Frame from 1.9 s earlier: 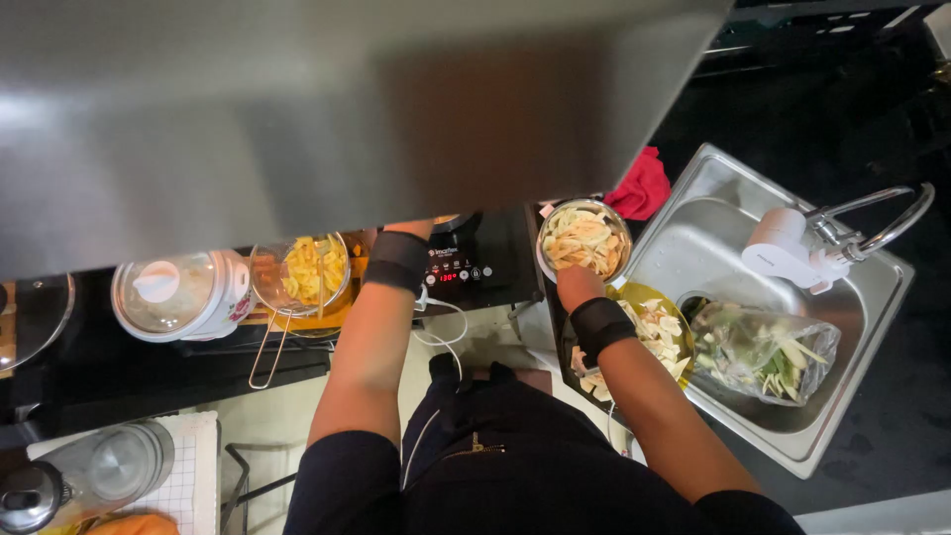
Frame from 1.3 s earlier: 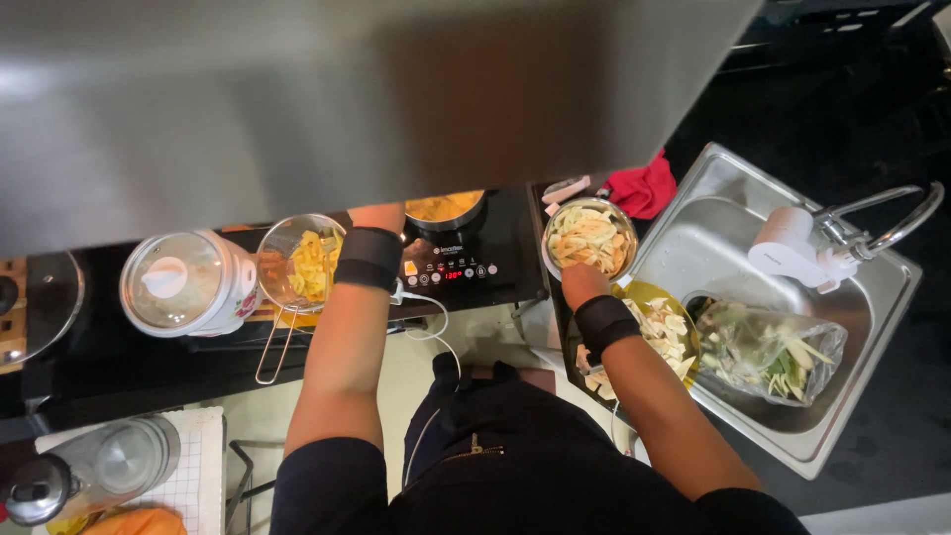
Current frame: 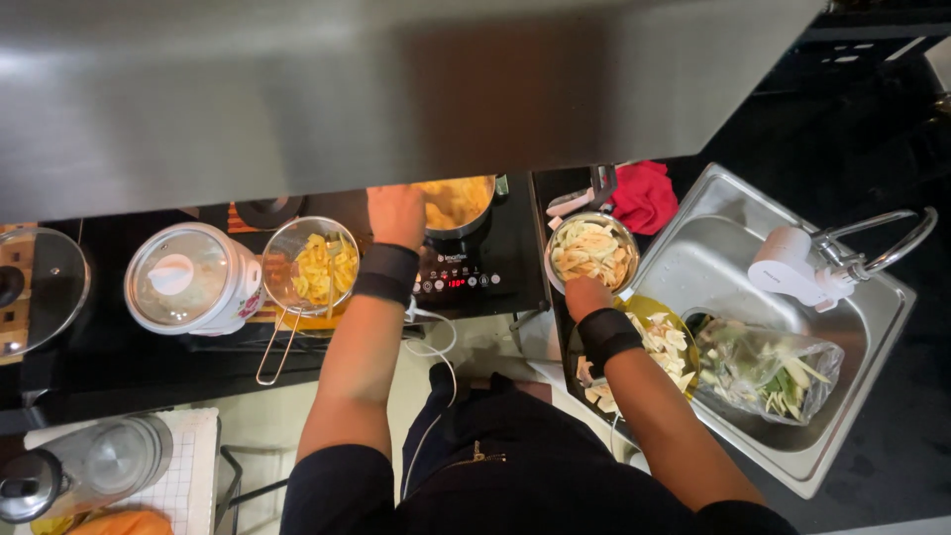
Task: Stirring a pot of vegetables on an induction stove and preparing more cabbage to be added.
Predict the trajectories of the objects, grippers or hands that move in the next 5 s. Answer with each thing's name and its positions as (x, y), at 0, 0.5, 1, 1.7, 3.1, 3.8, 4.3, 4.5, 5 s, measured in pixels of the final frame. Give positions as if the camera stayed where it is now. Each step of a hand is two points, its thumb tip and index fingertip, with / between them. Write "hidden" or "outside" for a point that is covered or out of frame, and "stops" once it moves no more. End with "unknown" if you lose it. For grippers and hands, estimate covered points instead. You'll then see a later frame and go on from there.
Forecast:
wooden spatula: hidden (445, 192) hidden hidden hidden hidden (418, 190) (413, 209) (401, 187)
left hand: (417, 200)/(419, 190) (448, 199)/(447, 195) (405, 167)/(395, 134) (414, 160)/(409, 143) (410, 159)/(403, 137) (423, 165)/(418, 141) (394, 207)/(395, 203) (389, 259)/(391, 231) (395, 257)/(383, 228)

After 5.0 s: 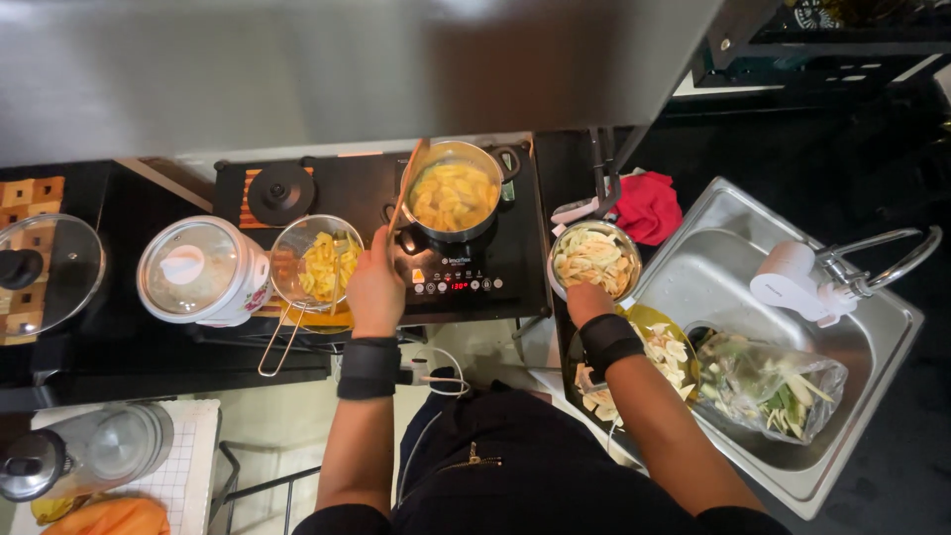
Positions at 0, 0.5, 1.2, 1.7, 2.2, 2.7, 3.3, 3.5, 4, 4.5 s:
wooden spatula: (404, 190) (426, 209) (428, 202) hidden hidden hidden (451, 221) (448, 214) (440, 198) (425, 211)
left hand: (396, 259)/(385, 230) (403, 269)/(402, 243) (407, 257)/(404, 236) (449, 212)/(437, 178) (446, 197)/(438, 162) (442, 175)/(437, 141) (442, 174)/(441, 144) (442, 180)/(441, 155) (432, 205)/(428, 212) (401, 215)/(399, 216)

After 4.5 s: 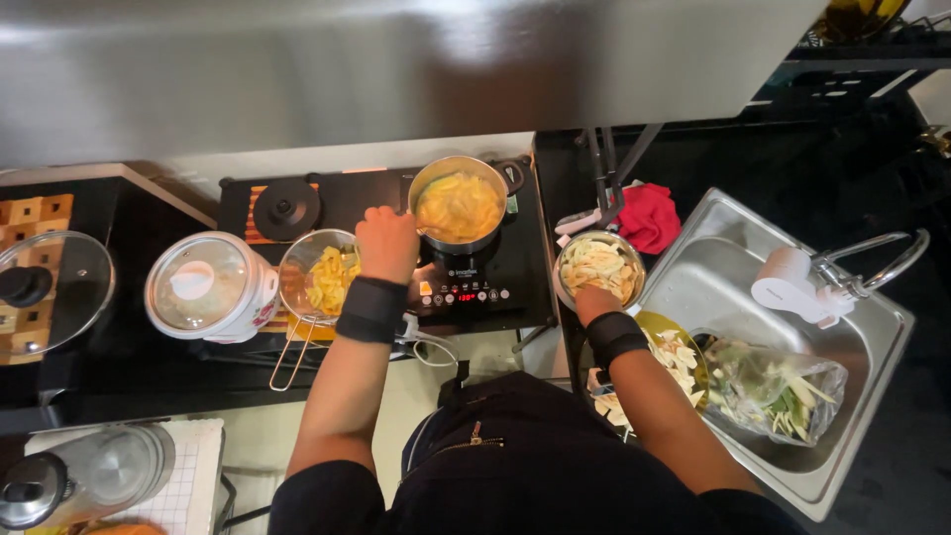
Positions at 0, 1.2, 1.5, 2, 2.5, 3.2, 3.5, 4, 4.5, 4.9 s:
wooden spatula: (428, 223) (432, 218) (440, 203) (436, 207) (431, 239) (444, 238) (446, 228) (429, 234) (432, 228) (434, 222)
left hand: (405, 227)/(403, 228) (413, 225)/(410, 227) (423, 228)/(423, 223) (425, 219)/(438, 195) (427, 265)/(411, 257) (428, 264)/(430, 261) (430, 260)/(430, 254) (429, 244)/(431, 228) (426, 207)/(416, 190) (413, 230)/(413, 232)

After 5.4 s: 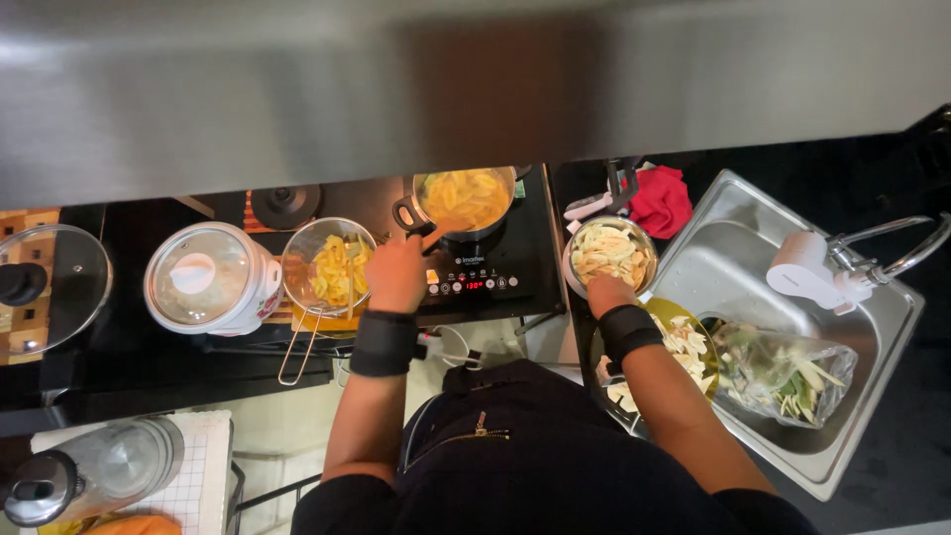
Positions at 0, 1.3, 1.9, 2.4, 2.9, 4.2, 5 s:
wooden spatula: (437, 233) (428, 251) (429, 251) (443, 239) (434, 187) (455, 186) hidden
left hand: (415, 255)/(413, 253) (397, 306)/(400, 289) (403, 309)/(403, 284) (419, 279)/(417, 258) (416, 192)/(413, 194) (445, 192)/(436, 195) (463, 171)/(449, 149)

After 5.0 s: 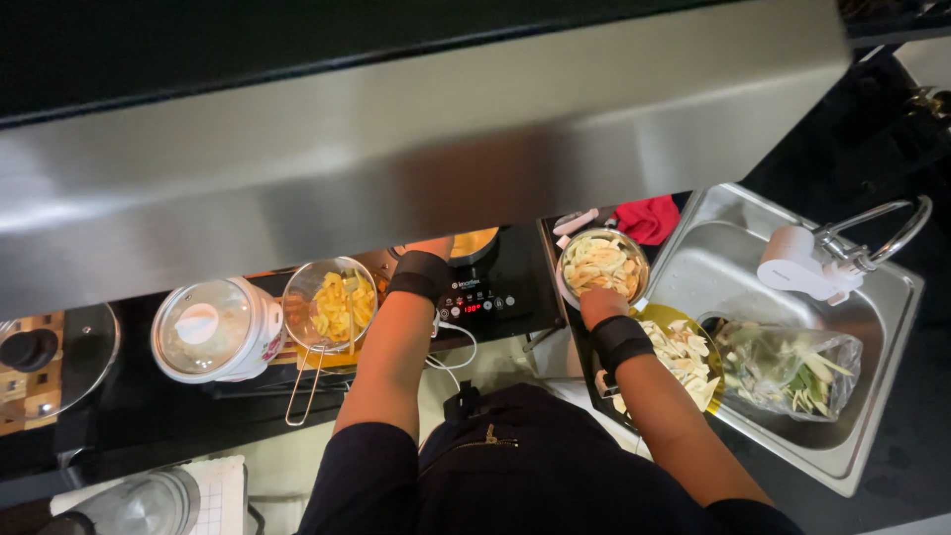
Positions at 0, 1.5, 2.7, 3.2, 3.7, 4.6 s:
wooden spatula: hidden hidden hidden (415, 244) (408, 266) (424, 271)
left hand: (445, 199)/(431, 179) (438, 197)/(428, 178) (435, 199)/(418, 174) (396, 281)/(392, 257) (383, 301)/(384, 285) (406, 312)/(400, 288)

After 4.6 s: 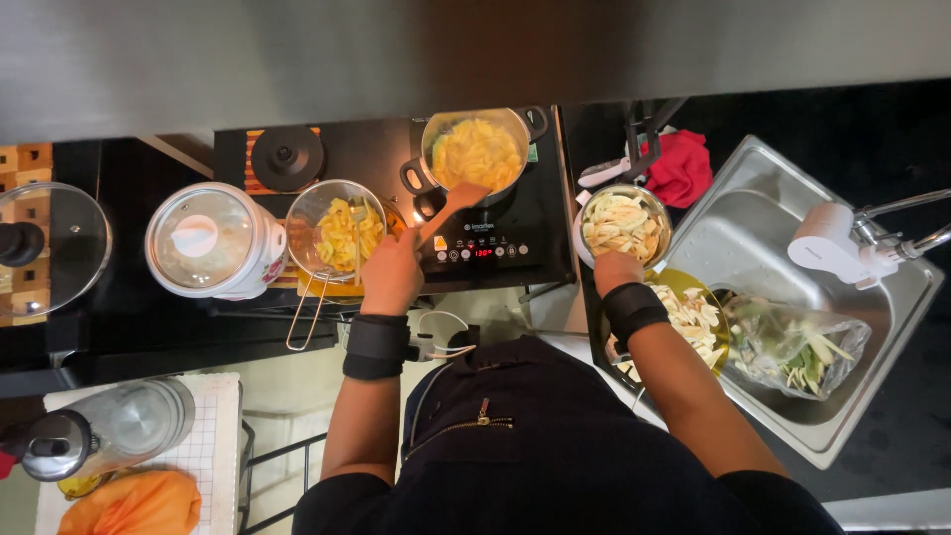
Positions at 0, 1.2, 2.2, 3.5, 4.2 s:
left hand: (419, 257)/(415, 231) (436, 270)/(430, 245) (475, 132)/(463, 101) (466, 160)/(444, 137) (431, 167)/(429, 147)

